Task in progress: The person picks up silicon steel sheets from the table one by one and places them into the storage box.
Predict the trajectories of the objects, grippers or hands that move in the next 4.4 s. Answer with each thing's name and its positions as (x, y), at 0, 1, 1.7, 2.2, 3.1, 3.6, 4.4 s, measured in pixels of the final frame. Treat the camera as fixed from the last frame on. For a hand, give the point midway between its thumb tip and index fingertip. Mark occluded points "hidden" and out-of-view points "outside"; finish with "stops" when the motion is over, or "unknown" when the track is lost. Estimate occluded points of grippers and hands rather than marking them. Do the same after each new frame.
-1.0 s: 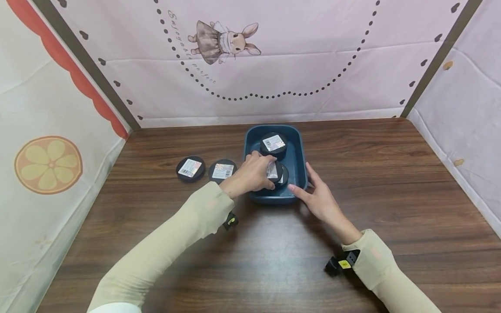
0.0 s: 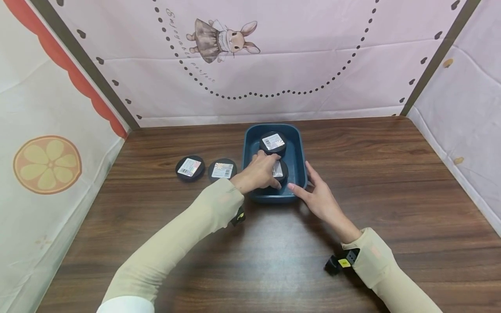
left hand: (270, 172) (271, 171) (269, 171) (270, 164) (249, 162) (235, 162) (221, 167)

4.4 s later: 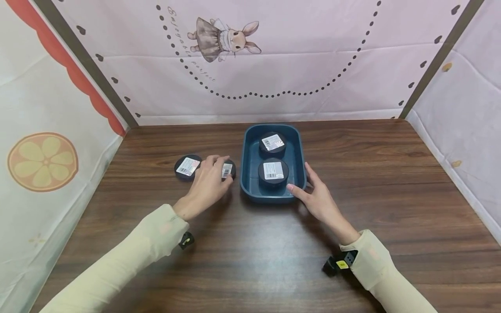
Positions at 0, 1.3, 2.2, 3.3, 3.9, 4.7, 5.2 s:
black round disc with white label: (223, 170) (222, 170) (224, 171) (231, 158) (247, 155) (257, 151) (263, 147)
left hand: (220, 166) (218, 169) (219, 170) (229, 157) (244, 155) (253, 151) (258, 147)

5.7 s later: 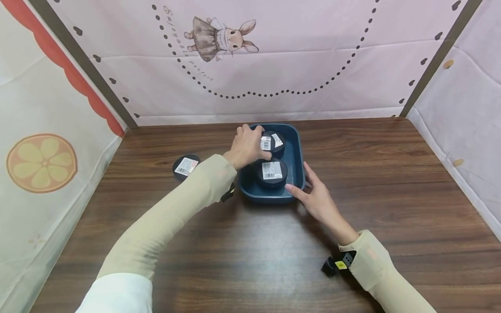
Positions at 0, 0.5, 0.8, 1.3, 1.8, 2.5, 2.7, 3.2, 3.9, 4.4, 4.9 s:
black round disc with white label: (262, 143) (265, 144) (267, 143) (271, 142) (272, 140) stops
left hand: (258, 143) (260, 144) (262, 144) (265, 141) (266, 140) (267, 139) (267, 140) (264, 138) (253, 128) (247, 136) (240, 144)

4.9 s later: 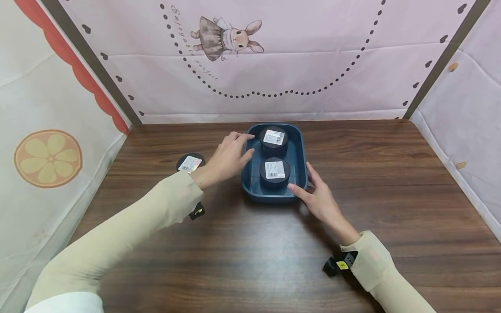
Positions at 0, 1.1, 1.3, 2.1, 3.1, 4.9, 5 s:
left hand: (244, 144) (206, 159) (198, 160) (185, 165) (187, 165) (193, 164) (194, 164)

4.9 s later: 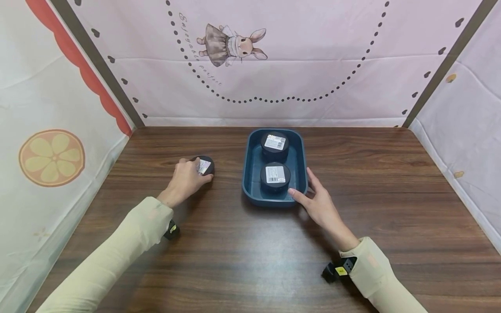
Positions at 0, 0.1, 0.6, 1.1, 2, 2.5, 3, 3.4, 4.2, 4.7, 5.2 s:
black round disc with white label: (201, 167) (202, 167) (207, 166) (212, 165) (224, 163) (235, 164) (243, 165) (248, 165) (261, 167) (269, 168) (274, 169)
left hand: (195, 166) (196, 166) (201, 165) (206, 165) (217, 162) (230, 164) (237, 166) (242, 165) (255, 169) (262, 169) (267, 171)

